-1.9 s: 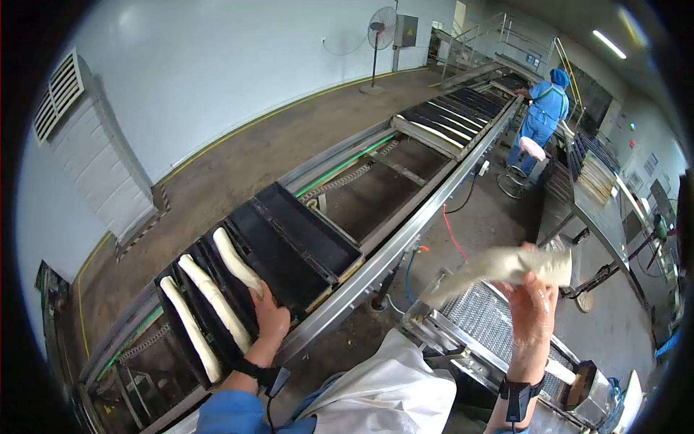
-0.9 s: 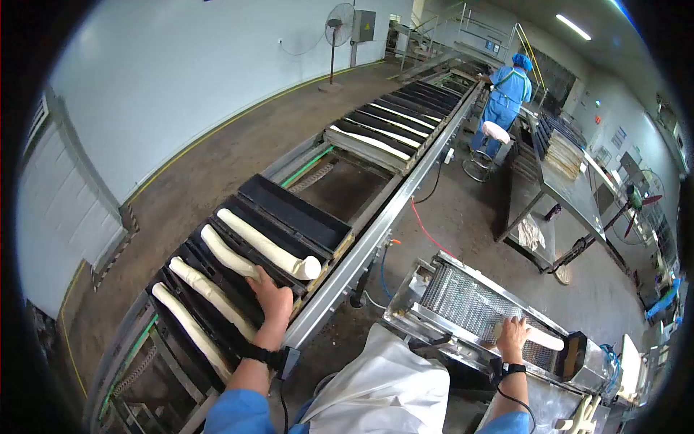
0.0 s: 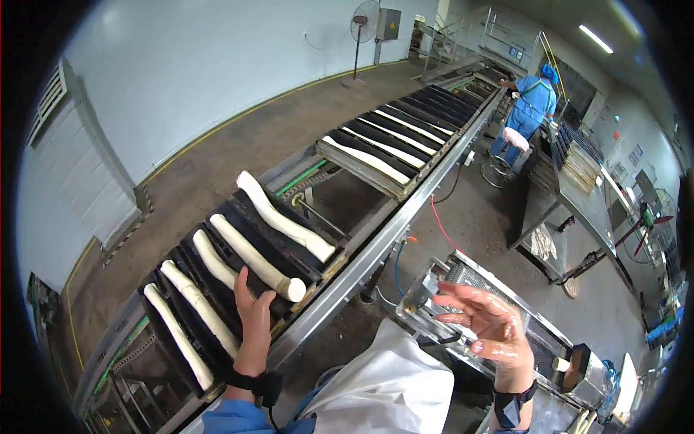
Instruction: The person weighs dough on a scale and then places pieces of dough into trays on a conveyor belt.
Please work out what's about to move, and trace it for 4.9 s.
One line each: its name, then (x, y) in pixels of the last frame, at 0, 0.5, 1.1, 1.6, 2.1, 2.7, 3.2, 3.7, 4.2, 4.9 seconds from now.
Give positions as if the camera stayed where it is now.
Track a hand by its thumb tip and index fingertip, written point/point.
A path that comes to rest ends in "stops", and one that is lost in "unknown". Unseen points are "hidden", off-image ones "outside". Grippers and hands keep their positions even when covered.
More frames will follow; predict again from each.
pale dough log: (254, 259) (248, 253) (240, 235) (240, 235) (231, 256) hidden hidden hidden hidden hidden
pale dough log: (281, 221) (281, 221) (280, 225) (269, 241) (262, 241) hidden hidden hidden hidden hidden
pale dough log: hidden (588, 302) (588, 302) (588, 302) (565, 204) (591, 270) (606, 317) (587, 218) (461, 96) (391, 145)
pale dough log: hidden hidden hidden hidden hidden (593, 226) (593, 226) (593, 226) (593, 226) (538, 197)
black five-slot baking tray: (436, 107) (436, 107) (436, 107) (436, 107) (436, 107) (436, 107) (436, 107) (436, 107) (436, 107) (414, 129)
left hand: (271, 295)/(248, 268) (285, 273)/(272, 248) (284, 208)/(271, 194) (274, 227)/(264, 227) (233, 266)/(231, 275) (446, 155)/(450, 146) (476, 159)/(480, 154) (452, 146)/(455, 142) (446, 135)/(438, 114) (393, 134)/(378, 130)
right hand: (471, 353)/(459, 286) (482, 303)/(474, 281) (487, 268)/(483, 255) (532, 250)/(538, 233) (531, 249)/(536, 239) (605, 298)/(599, 301) (596, 333)/(603, 336) (588, 223)/(584, 225) (517, 125)/(502, 117) (520, 200)/(520, 195)

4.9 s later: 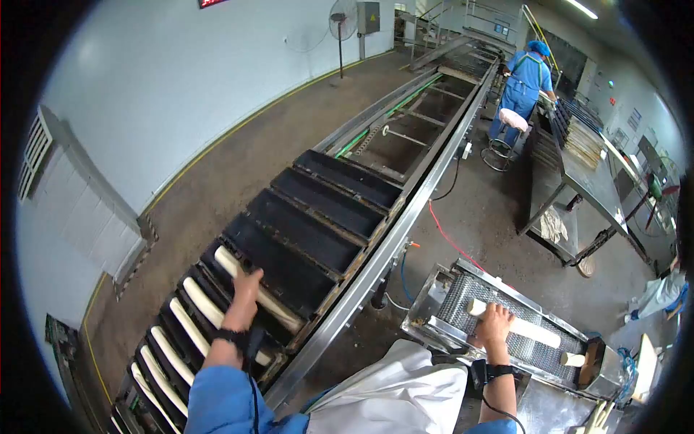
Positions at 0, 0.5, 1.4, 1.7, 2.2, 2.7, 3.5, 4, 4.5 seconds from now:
pale dough log: (258, 293) (234, 322) (248, 299) (255, 293) (268, 286) (278, 278) (277, 285) (272, 285) (282, 280)
pale dough log: (516, 324) (495, 347) (297, 247) stops
pale dough log: (574, 360) (574, 360) (574, 360) (547, 360) (541, 306) (333, 232) stops
pale dough log: hidden hidden hidden hidden (583, 394) (583, 394) (561, 360) (392, 200) (344, 192)
black five-slot baking tray: (306, 233) (286, 267) (311, 236) (316, 233) (326, 227) (336, 227) (338, 231) (334, 235) (350, 235)
left hand: (260, 270)/(248, 257) (297, 330)/(252, 321) (316, 294)/(274, 287) (322, 291)/(280, 283) (333, 283)/(289, 275) (327, 278)/(285, 270) (337, 280)/(290, 274) stops
right hand: (487, 321)/(491, 310) (461, 344)/(473, 331) (478, 329)/(486, 294) (532, 358)/(540, 345) (538, 306)/(546, 299) (500, 309)/(513, 273) (557, 345)/(564, 335) (562, 284)/(573, 234) (540, 371)/(554, 365)

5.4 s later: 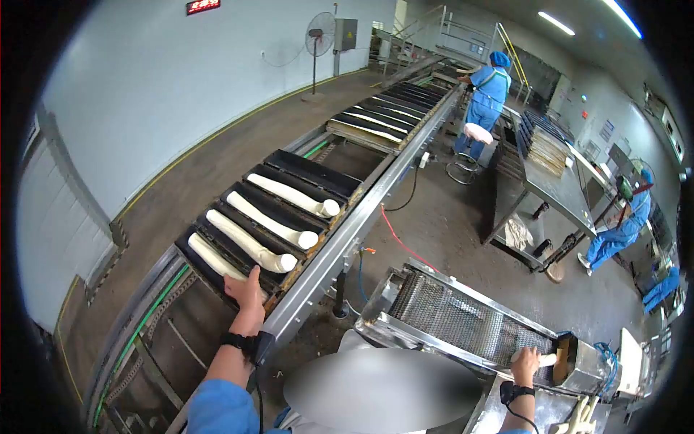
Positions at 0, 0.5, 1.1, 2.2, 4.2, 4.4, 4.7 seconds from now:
pale dough log: (220, 265) (203, 294) (329, 313) (544, 405) hidden hidden hidden
pale dough log: (270, 222) (270, 222) (270, 222) (178, 307) hidden hidden hidden
pale dough log: (537, 360) (474, 256) (249, 227) (249, 227) hidden hidden hidden
black five-slot baking tray: (271, 222) (199, 290) (199, 290) (199, 290) hidden hidden hidden
left hand: (256, 269)/(226, 270) (217, 294)/(216, 288) (335, 374)/(341, 348) (208, 332)/(191, 314) unknown
right hand: (518, 362)/(524, 352) (549, 216)/(543, 204) (341, 326)/(330, 302) (531, 415)/(545, 410) unknown

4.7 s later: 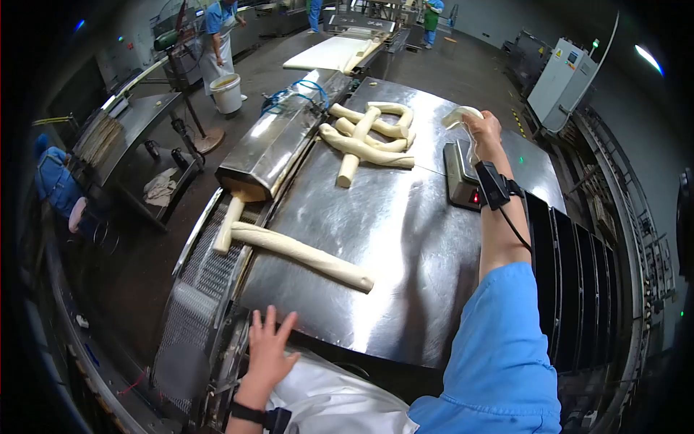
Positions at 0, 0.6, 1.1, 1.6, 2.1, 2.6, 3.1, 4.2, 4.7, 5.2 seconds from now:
pale dough log: (466, 117) (480, 157) (481, 164) (477, 155) hidden hidden hidden hidden hidden hidden
pale dough log: (304, 255) (304, 255) (304, 255) (304, 255) (291, 238) (294, 259) (278, 271) outside hidden hidden
pale dough log: (229, 224) (229, 224) (229, 224) (229, 224) (161, 336) (166, 384) hidden hidden hidden hidden
pale dough log: hidden hidden hidden hidden (248, 201) (248, 201) (248, 201) (248, 201) (177, 334) (169, 370)
left hand: (296, 358)/(292, 318) (314, 335)/(323, 294) (315, 334)/(322, 294) (304, 331)/(314, 292) (200, 338)/(183, 320) (185, 388)/(181, 384) unknown
right hand: (461, 117)/(466, 120) (467, 164)/(492, 156) (435, 152)/(459, 132) (456, 141)/(461, 141) (304, 275)/(307, 253) (274, 273)/(285, 279) (263, 283)/(269, 282) unknown

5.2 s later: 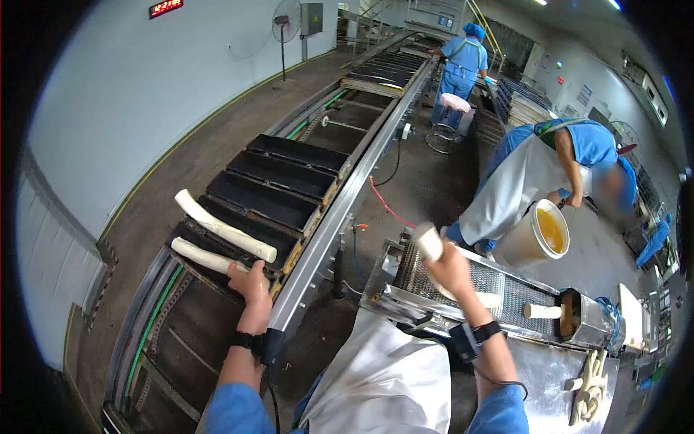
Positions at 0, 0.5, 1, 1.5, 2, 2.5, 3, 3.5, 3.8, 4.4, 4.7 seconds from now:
pale dough log: (222, 229) (222, 229) (222, 229) (222, 229) (222, 229) (183, 283) (158, 380) stops
pale dough log: (208, 258) (208, 256) (208, 255) (200, 260) (190, 298) outside outside outside outside outside hidden
pale dough log: (447, 277) (277, 192) (260, 203) (260, 203) (260, 203) (260, 203) (199, 289) (164, 313) (162, 346) stops
pale dough log: (543, 311) (543, 311) (525, 308) (453, 191) (265, 212) (265, 212) (265, 212) (265, 212) (180, 310) (182, 312) hidden
pale dough log: hidden hidden hidden hidden (548, 313) (548, 313) (536, 306) (506, 299) (349, 352) (302, 365) (290, 368)
black five-slot baking tray: (264, 206) (263, 207) (264, 203) (260, 206) (247, 251) stops
left hand: (260, 262)/(234, 263) (261, 263)/(234, 262) (261, 260)/(235, 260) (259, 265)/(233, 262) (235, 307)/(203, 292) (191, 274)/(180, 268) (235, 317)/(219, 296) (207, 342)/(197, 311) (204, 321)/(189, 299) (226, 329)/(208, 304) (205, 369)/(204, 319)
right hand: (428, 259)/(434, 248) (422, 239)/(417, 201) (505, 316)/(508, 307) (506, 188)/(493, 169) (470, 300)/(480, 281) (495, 315)/(511, 301) (499, 314)/(504, 295) (497, 295)/(504, 277) (488, 365)/(444, 250) (488, 335)/(502, 319) (511, 369)/(528, 362)

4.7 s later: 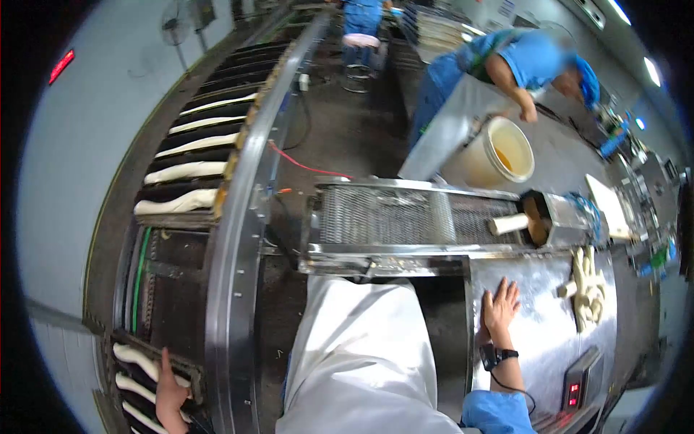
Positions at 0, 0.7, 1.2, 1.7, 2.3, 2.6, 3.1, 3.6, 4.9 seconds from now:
pale dough log: (509, 224) (509, 224) (509, 224) (509, 224) (427, 225) (503, 283) (540, 310) stops
pale dough log: hidden hidden hidden (483, 220) (483, 220) (483, 220) (483, 220) (483, 220) (549, 313)
black five-slot baking tray: (244, 67) (244, 67) (244, 67) (244, 67) (244, 67) (244, 67) (244, 67) (181, 199) (206, 139)
left hand: (183, 391)/(164, 347) (245, 252)/(251, 234) (249, 229)/(250, 214) (251, 224)/(250, 212) (254, 226)/(254, 214) (254, 226)/(255, 214) (254, 234)/(254, 221) (202, 255)/(184, 244) (221, 207)/(193, 208)
right hand: (488, 293)/(507, 279) (488, 299)/(507, 290) (490, 296)/(509, 289) (448, 239)/(459, 215) (441, 252)/(451, 229) (523, 333)/(529, 330) (513, 324)/(526, 307) (495, 276)/(507, 267) (528, 351)/(552, 349)

